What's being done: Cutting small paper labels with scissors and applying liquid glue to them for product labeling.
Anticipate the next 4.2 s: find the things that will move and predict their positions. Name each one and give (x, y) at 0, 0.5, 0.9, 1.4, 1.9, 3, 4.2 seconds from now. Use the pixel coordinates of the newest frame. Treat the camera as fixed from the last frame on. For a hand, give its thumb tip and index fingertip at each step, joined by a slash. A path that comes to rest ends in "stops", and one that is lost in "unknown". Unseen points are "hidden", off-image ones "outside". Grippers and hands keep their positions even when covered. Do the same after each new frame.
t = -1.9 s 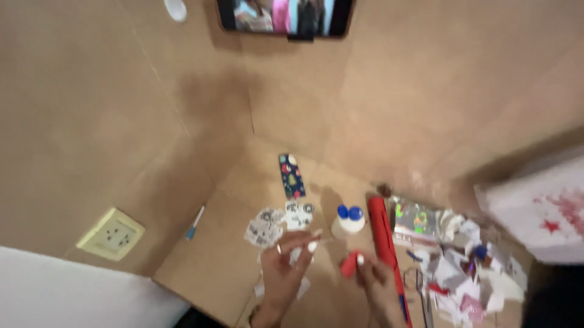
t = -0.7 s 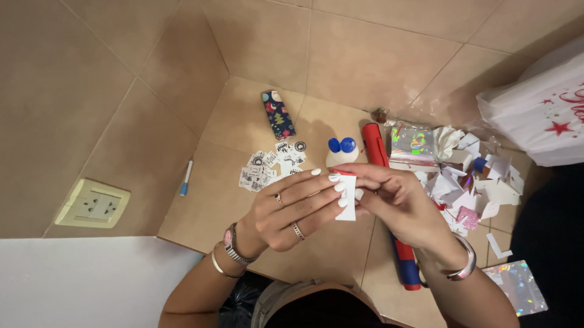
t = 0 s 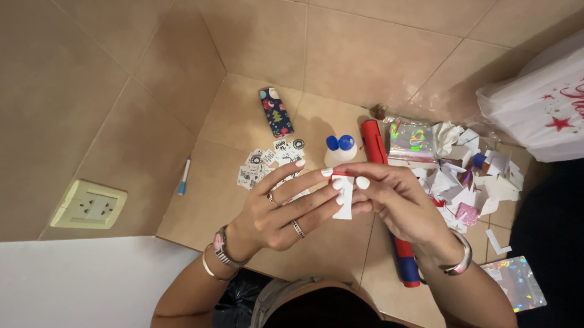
white printed paper label: (342, 197) (342, 196) (342, 197) (341, 198) (341, 193) (341, 178) (334, 179)
small red paper card: (341, 191) (342, 193) (342, 194) (341, 196) (341, 192) (342, 176) (335, 177)
left hand: (333, 210)/(344, 204) (338, 230)/(343, 207) (338, 249)/(344, 212) (338, 250)/(340, 211) (343, 251)/(345, 211) (341, 193)/(298, 164) (331, 189)/(295, 168)
right hand: (365, 183)/(338, 169) (359, 182)/(336, 169) (358, 182)/(335, 170) (356, 183)/(334, 172) (347, 182)/(331, 169) (340, 178)/(342, 158) (334, 167)/(332, 161)

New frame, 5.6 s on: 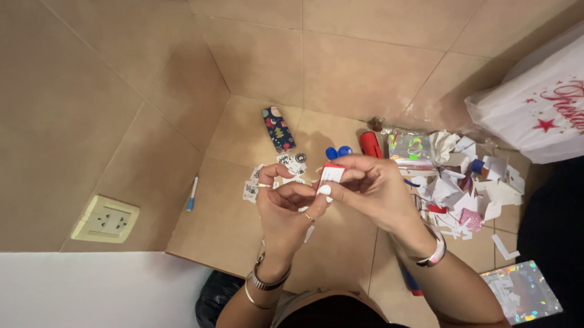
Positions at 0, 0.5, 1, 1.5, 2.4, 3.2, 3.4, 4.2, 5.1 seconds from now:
white printed paper label: (330, 182) (329, 184) (327, 186) (328, 192) (327, 194) (325, 189) (326, 190) stops
small red paper card: (330, 180) (330, 182) (328, 186) (329, 191) (328, 193) (326, 188) (327, 189) stops
left hand: (329, 193)/(291, 176) (330, 196)/(290, 178) (329, 198)/(291, 180) (330, 202)/(304, 182) (333, 193)/(329, 190) (333, 198)/(330, 194) (334, 199)/(329, 194) (336, 201)/(330, 197) (334, 203)/(328, 199)
right hand: (320, 189)/(323, 169) (323, 181)/(323, 173) (327, 173)/(323, 171) (325, 177)/(325, 177) (323, 185)/(323, 183) (325, 178)/(327, 177) (326, 177)/(327, 177) (320, 186)/(328, 186) (331, 179)/(329, 177)

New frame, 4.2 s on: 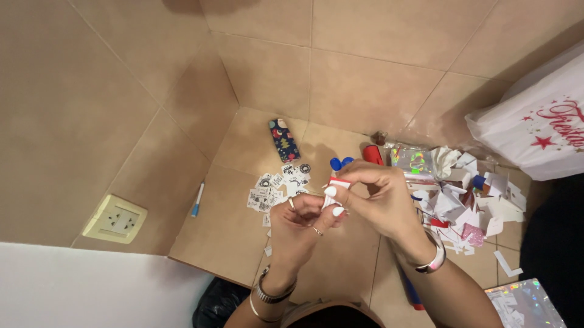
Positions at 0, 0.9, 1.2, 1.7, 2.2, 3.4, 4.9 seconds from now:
white printed paper label: (335, 197) (335, 198) (342, 193) (379, 197) (403, 210) (391, 230) (396, 225)
small red paper card: (336, 195) (336, 197) (343, 192) (381, 195) (405, 209) (393, 229) (397, 224)
left hand: (340, 209)/(334, 205) (338, 210)/(332, 207) (338, 204)/(331, 194) (368, 202)/(361, 187) (392, 215)/(384, 203) (402, 246)/(391, 213) (388, 231)/(381, 215)
right hand: (326, 192)/(333, 193) (337, 186)/(335, 184) (351, 189)/(354, 182) (387, 192)/(391, 188) (418, 204)/(420, 205) (410, 222)/(407, 223) (406, 220)/(408, 221)

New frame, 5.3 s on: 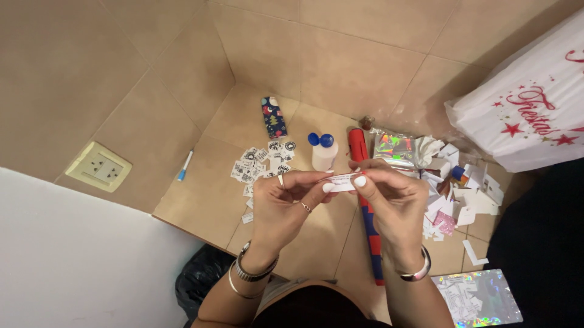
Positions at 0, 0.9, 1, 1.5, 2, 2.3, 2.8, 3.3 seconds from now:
white printed paper label: (342, 182) (336, 191) (335, 190) (328, 196) (330, 198) (340, 185) (327, 193) (335, 219)
small red paper card: (344, 181) (340, 188) (340, 188) (330, 195) (330, 198) (340, 185) (327, 192) (335, 217)
left hand: (334, 186)/(331, 172) (328, 191)/(330, 184) (328, 192)/(327, 184) (335, 208)/(330, 198) (321, 195)/(326, 208) (283, 173)/(299, 173) (314, 191)/(318, 204) (331, 209)/(321, 228)
right hand: (351, 177)/(353, 180) (338, 182)/(337, 182) (342, 180)/(338, 184) (343, 183)/(344, 185) (340, 186)/(342, 194) (358, 173)/(356, 176) (336, 183)/(335, 184) (337, 202)/(340, 233)

